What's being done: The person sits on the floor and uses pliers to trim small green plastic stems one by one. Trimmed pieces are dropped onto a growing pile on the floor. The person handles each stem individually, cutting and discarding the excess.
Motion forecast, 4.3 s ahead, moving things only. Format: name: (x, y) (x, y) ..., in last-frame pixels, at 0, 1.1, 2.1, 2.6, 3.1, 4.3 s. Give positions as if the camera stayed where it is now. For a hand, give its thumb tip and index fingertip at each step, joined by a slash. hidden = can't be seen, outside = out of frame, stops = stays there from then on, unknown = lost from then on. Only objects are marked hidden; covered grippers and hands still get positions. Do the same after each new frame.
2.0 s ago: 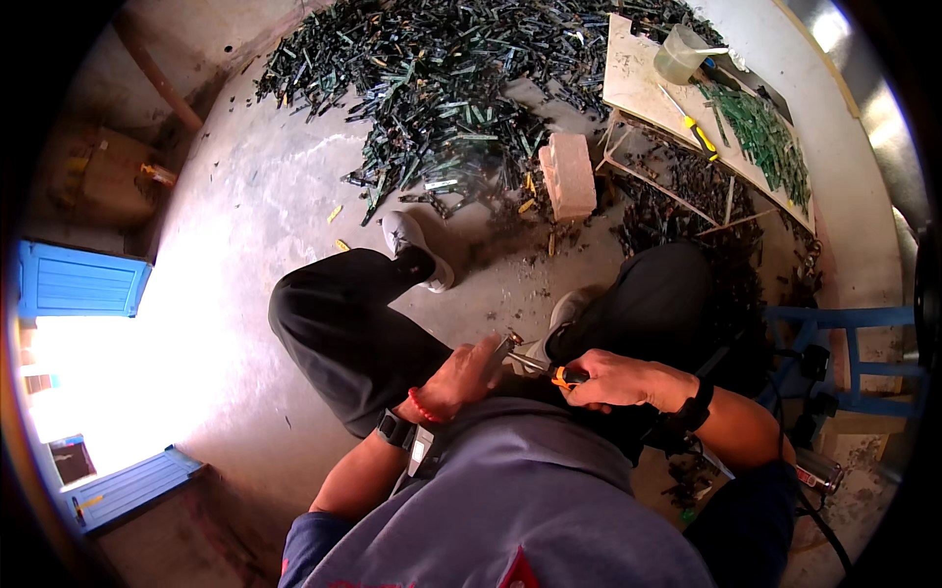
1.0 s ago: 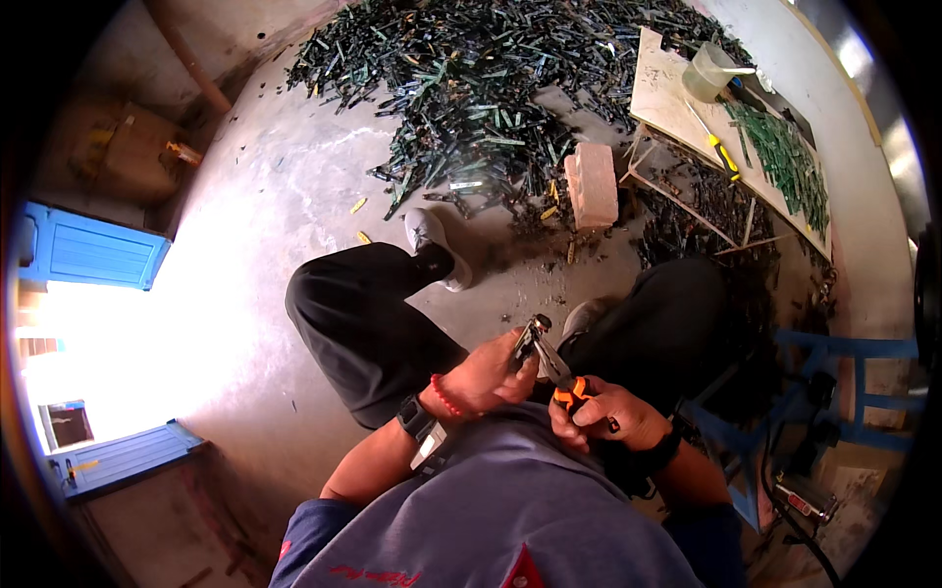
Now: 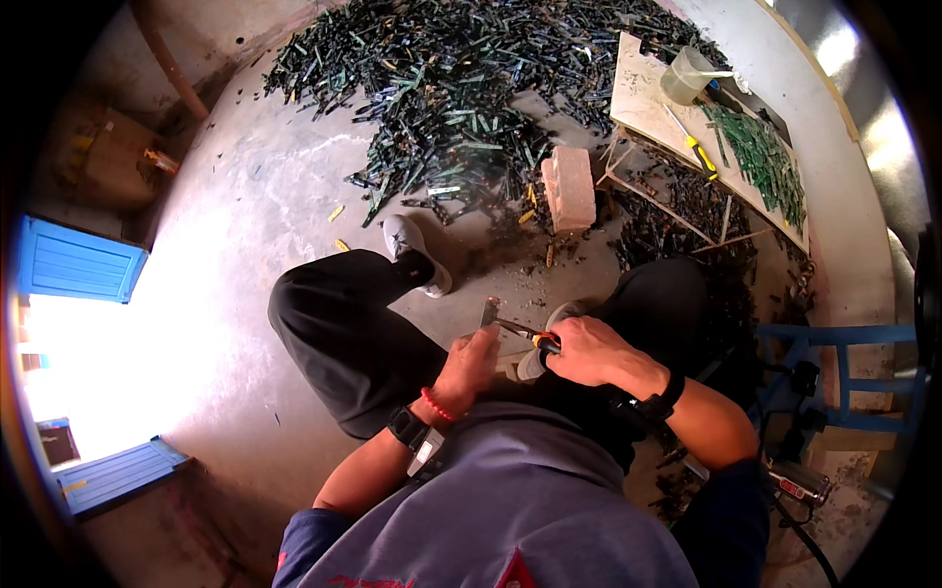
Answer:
orange and black needle-nose pliers: (537, 338) (536, 335) (532, 338) (537, 339) (536, 340) (515, 336)
small dark green plastic stem with metal tip: (487, 319) (473, 314) (484, 323) (484, 323) (481, 317) (464, 329)
left hand: (491, 326)/(488, 355) (475, 324)/(470, 351) (488, 339)/(479, 359) (490, 340)/(476, 360) (490, 335)/(479, 357) (482, 348)/(466, 365)
right hand: (554, 355)/(562, 349) (553, 355)/(554, 340) (550, 354)/(559, 348) (555, 358)/(568, 353) (549, 359)/(554, 352) (535, 342)/(534, 333)

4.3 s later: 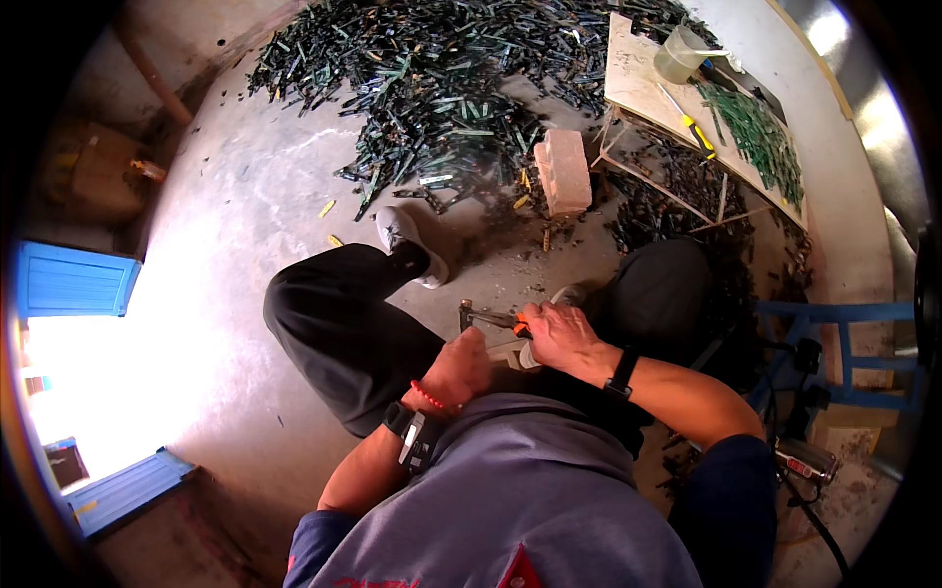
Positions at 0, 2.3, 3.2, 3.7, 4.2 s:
orange and black needle-nose pliers: (517, 323) (563, 287) (523, 324) (513, 323) (514, 323)
left hand: (484, 338)/(469, 357) (487, 331)/(472, 351) (494, 325)/(482, 345) (490, 316)/(486, 338) (491, 317)/(481, 339)
right hand: (538, 329)/(536, 320) (572, 305)/(578, 293) (539, 345)/(545, 330) (525, 344)/(532, 335) (531, 341)/(531, 332)

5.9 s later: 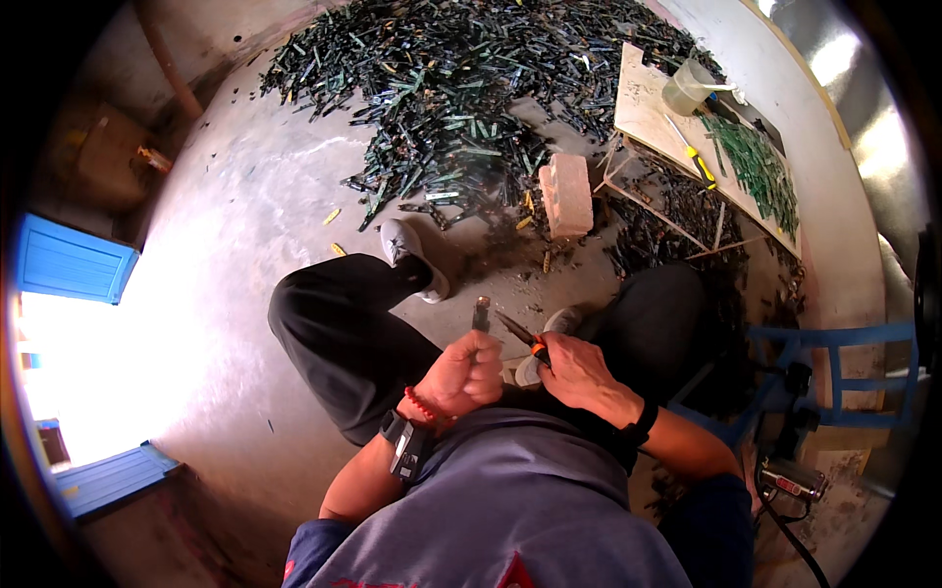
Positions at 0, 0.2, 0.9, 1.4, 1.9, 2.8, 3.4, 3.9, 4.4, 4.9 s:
orange and black needle-nose pliers: (536, 345) (532, 344) (529, 343) (525, 346) (524, 343) (556, 330) (533, 338) stops
right hand: (542, 366)/(548, 348) (540, 362)/(545, 342) (539, 363)/(546, 346) (536, 367)/(543, 352) (534, 359)/(539, 346) (561, 348)/(565, 329) (547, 357)/(549, 337) (534, 366)/(544, 353) (532, 368)/(542, 355) (538, 362)/(542, 346)

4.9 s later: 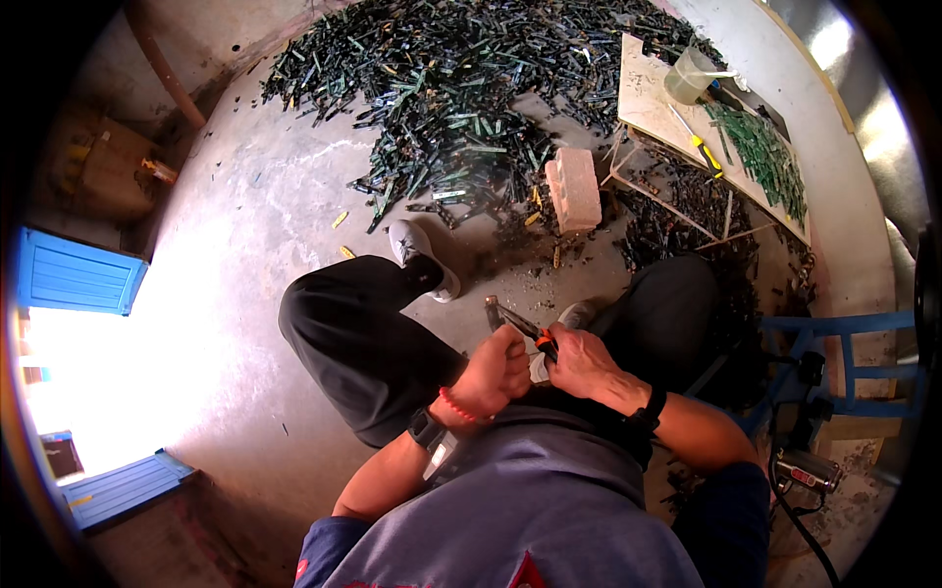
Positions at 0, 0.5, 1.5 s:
orange and black needle-nose pliers: (540, 338) (560, 333) (543, 336)
small dark green plastic stem with metal tip: (495, 316) (502, 334) (493, 316)
left hand: (521, 334)/(501, 357) (520, 360)/(498, 377) (511, 340)/(495, 360)
right hand: (551, 357)/(554, 341) (578, 345)/(577, 326) (553, 358)/(557, 333)

